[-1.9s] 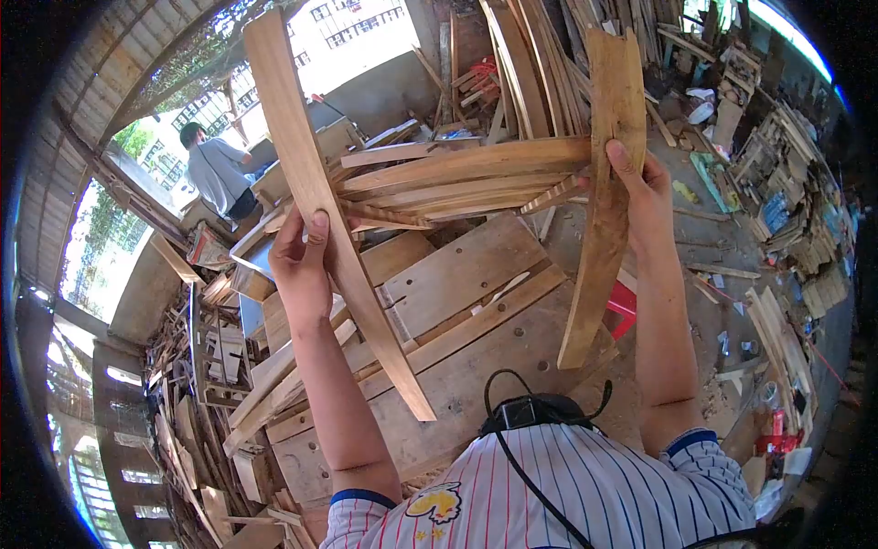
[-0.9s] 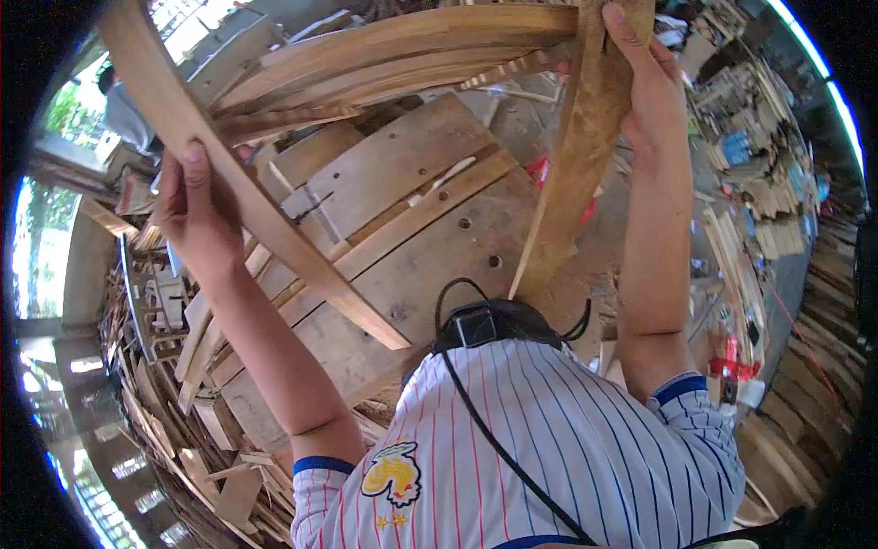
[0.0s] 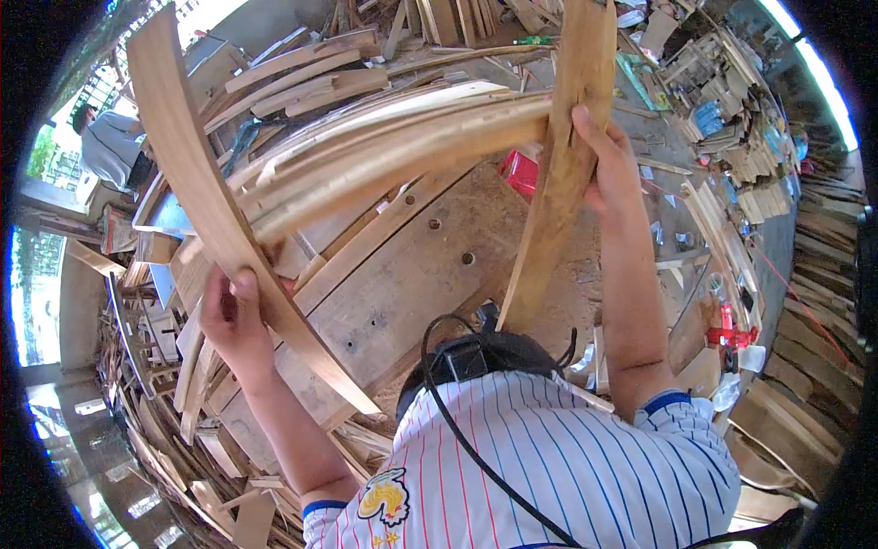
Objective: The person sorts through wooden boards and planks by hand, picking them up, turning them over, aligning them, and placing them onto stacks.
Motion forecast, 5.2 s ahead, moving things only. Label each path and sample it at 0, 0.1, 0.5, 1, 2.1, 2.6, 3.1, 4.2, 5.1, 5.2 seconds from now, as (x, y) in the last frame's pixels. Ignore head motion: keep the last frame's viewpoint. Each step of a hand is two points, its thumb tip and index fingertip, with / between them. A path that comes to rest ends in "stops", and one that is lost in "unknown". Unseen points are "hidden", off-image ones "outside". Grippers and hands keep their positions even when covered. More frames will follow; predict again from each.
slatted wooden chair frame: (398, 148) (407, 168) (410, 205) (420, 195) (381, 198) stops
light smooth curved plank: (226, 240) (242, 252) (290, 332) (333, 368) (239, 368) outside (141, 462) (152, 414) (89, 402) (84, 410)
darker cracked plank: (565, 172) (566, 185) (561, 253) (544, 290) (586, 217) (148, 447) (141, 482) (365, 323) (257, 332) (251, 341)
left hand: (236, 270)/(238, 249) (266, 297)/(267, 279) (322, 364)/(313, 350) (353, 381)/(346, 365) (272, 384)/(250, 376) unknown
right hand: (576, 111)/(559, 109) (579, 141)/(564, 138) (550, 273)/(548, 233) (534, 311)/(532, 291) (591, 234)/(594, 199) unknown

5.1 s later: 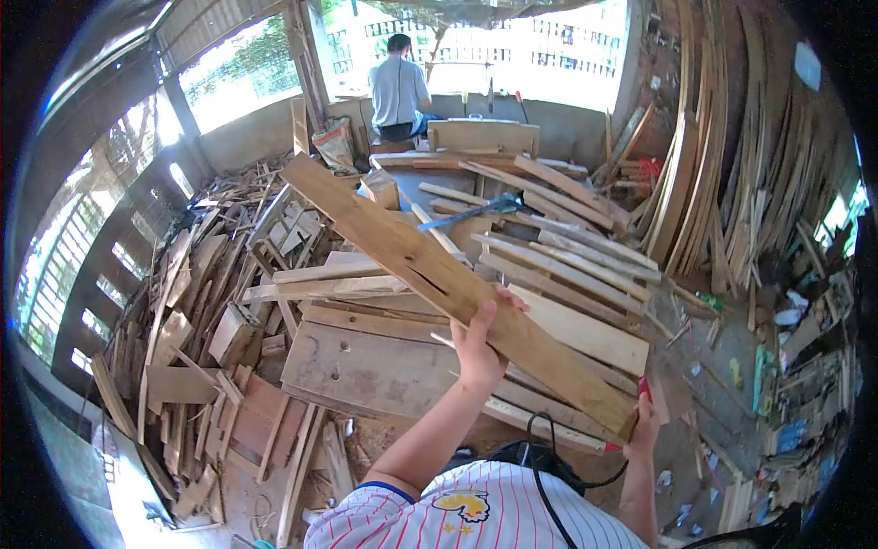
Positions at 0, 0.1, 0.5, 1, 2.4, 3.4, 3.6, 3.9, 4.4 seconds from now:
light smooth curved plank: (318, 185) (312, 181) (319, 191) (314, 182) (430, 181) (450, 351) (445, 360) (440, 362) (385, 352)
darker cracked plank: (494, 318) (491, 318) (496, 325) (493, 320) (559, 328) (580, 422) (573, 430) (574, 421) (523, 398)
left hand: (483, 302)/(482, 280) (473, 293)/(471, 266) (452, 286)/(441, 256) (457, 286)/(457, 265) (529, 270)/(530, 276) (501, 383)/(498, 392) (497, 393)/(497, 397) (489, 390)/(493, 398) (435, 376)/(440, 379)
right hand: (646, 395)/(636, 406) (645, 402)/(635, 409) (641, 416)/(636, 424) (639, 420)/(632, 428) (581, 394)/(585, 351) (590, 434)/(573, 413) (590, 440)/(575, 417) (590, 431)/(570, 409) (529, 399)/(504, 380)

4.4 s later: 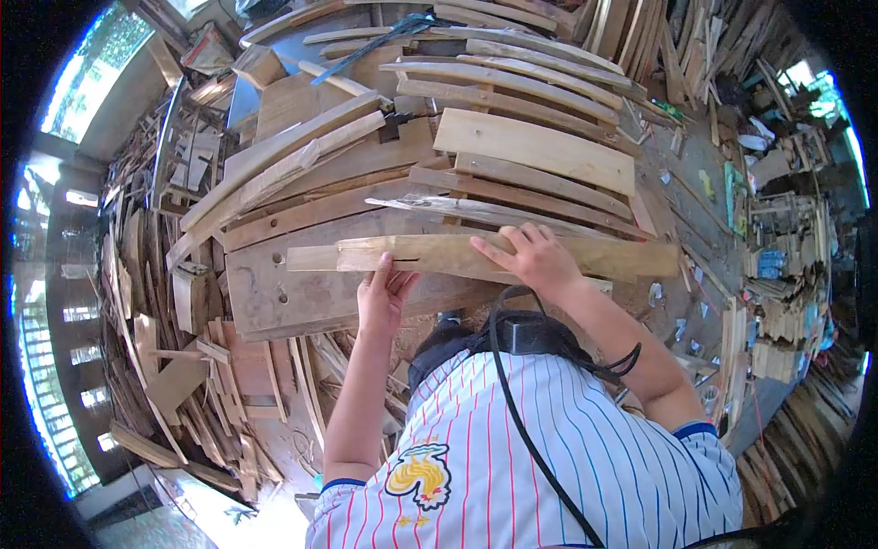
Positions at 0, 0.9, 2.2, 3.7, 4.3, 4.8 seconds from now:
light smooth curved plank: (313, 258) (295, 250) hidden hidden hidden hidden
darker cracked plank: (508, 255) (470, 206) hidden hidden hidden hidden
left hand: (386, 259)/(395, 257) (373, 248)/(388, 247) (416, 457)/(435, 460) (406, 419)/(400, 420) (397, 418)/(396, 418) (394, 416)/(392, 416)
right hand: (516, 256)/(477, 240) (493, 253)/(461, 222) (323, 435)/(312, 436) (422, 397)/(421, 396) (423, 393)/(422, 392) (428, 392)/(427, 392)

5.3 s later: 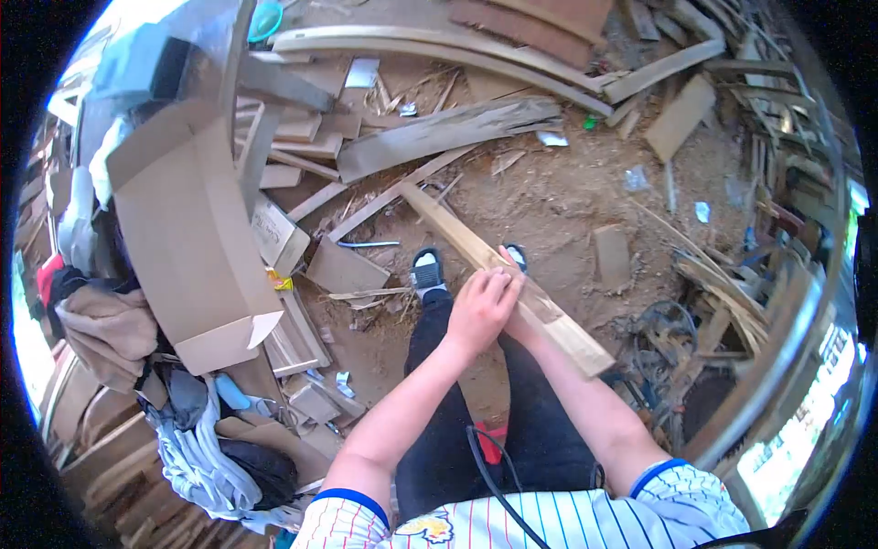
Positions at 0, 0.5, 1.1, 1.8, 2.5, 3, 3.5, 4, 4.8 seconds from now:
narrow tapered wooden plank: (505, 279) (653, 446) (587, 531) hidden outside (639, 548) (653, 548) (664, 540) (670, 525)
left hand: (506, 301)/(519, 278) (560, 516)/(596, 504) (690, 514)/(680, 522) unknown
right hand: (487, 288)/(477, 261) (640, 449)/(676, 435) outside outside outside outside outside outside outside/(659, 542)

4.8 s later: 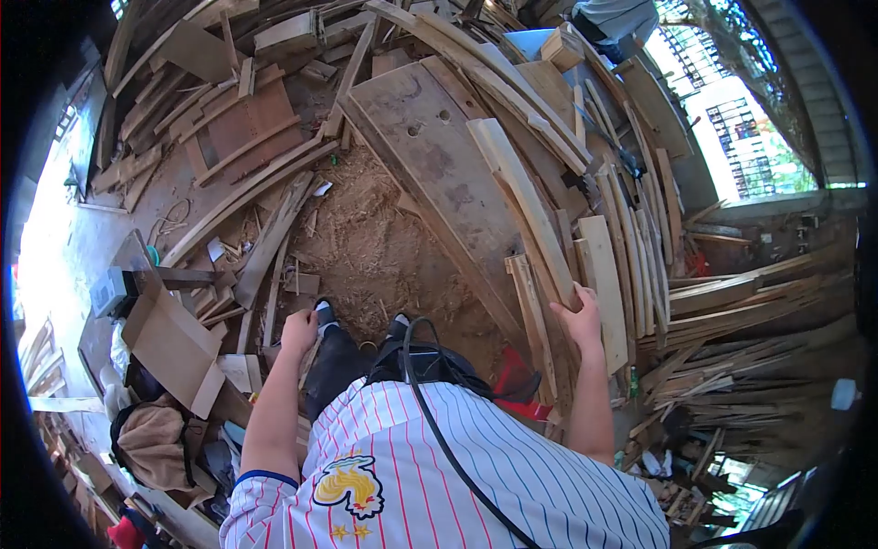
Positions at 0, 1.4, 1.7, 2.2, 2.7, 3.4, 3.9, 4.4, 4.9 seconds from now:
narrow tapered wooden plank: (551, 261) (334, 187) (298, 207) (256, 178) (245, 183) (248, 212) stops
left hand: (316, 313)/(312, 318) (241, 342)/(248, 357) (234, 335)/(246, 354) (237, 262)/(248, 268) (277, 264)/(281, 268) (271, 260)/(275, 260) (271, 265)/(276, 265) (267, 269)/(272, 268) (266, 270)/(271, 270)
right hand: (555, 305)/(577, 282) (318, 227)/(331, 247) (286, 221)/(298, 220) (248, 181)/(254, 170) (243, 202)/(235, 193) (266, 256)/(262, 251) (245, 261)/(240, 261) (244, 253)/(239, 250) (245, 255)/(239, 254)

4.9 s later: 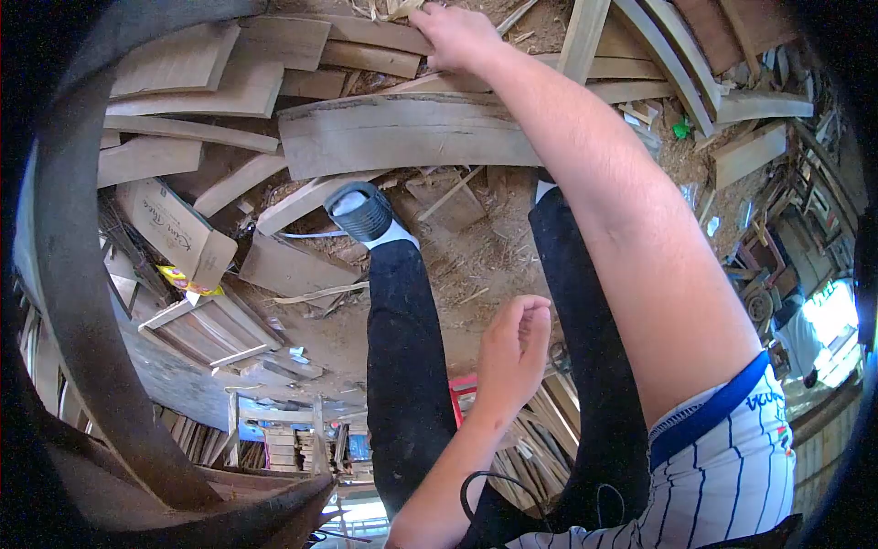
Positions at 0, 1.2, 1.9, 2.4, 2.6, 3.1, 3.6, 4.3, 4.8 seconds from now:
thin rough wooden slat: (370, 59) (393, 66) (734, 279) hidden hidden outside (613, 527) (614, 509) (625, 523)
left hand: (545, 312)/(545, 308) (553, 308)/(554, 302) (566, 413)/(558, 401) outside outside (671, 539)/(657, 539) (656, 494)/(652, 488) (592, 520)/(585, 516) (593, 505)/(588, 501)
right hand: (437, 50)/(423, 25) (452, 98)/(454, 68) (707, 360)/(714, 328) unknown

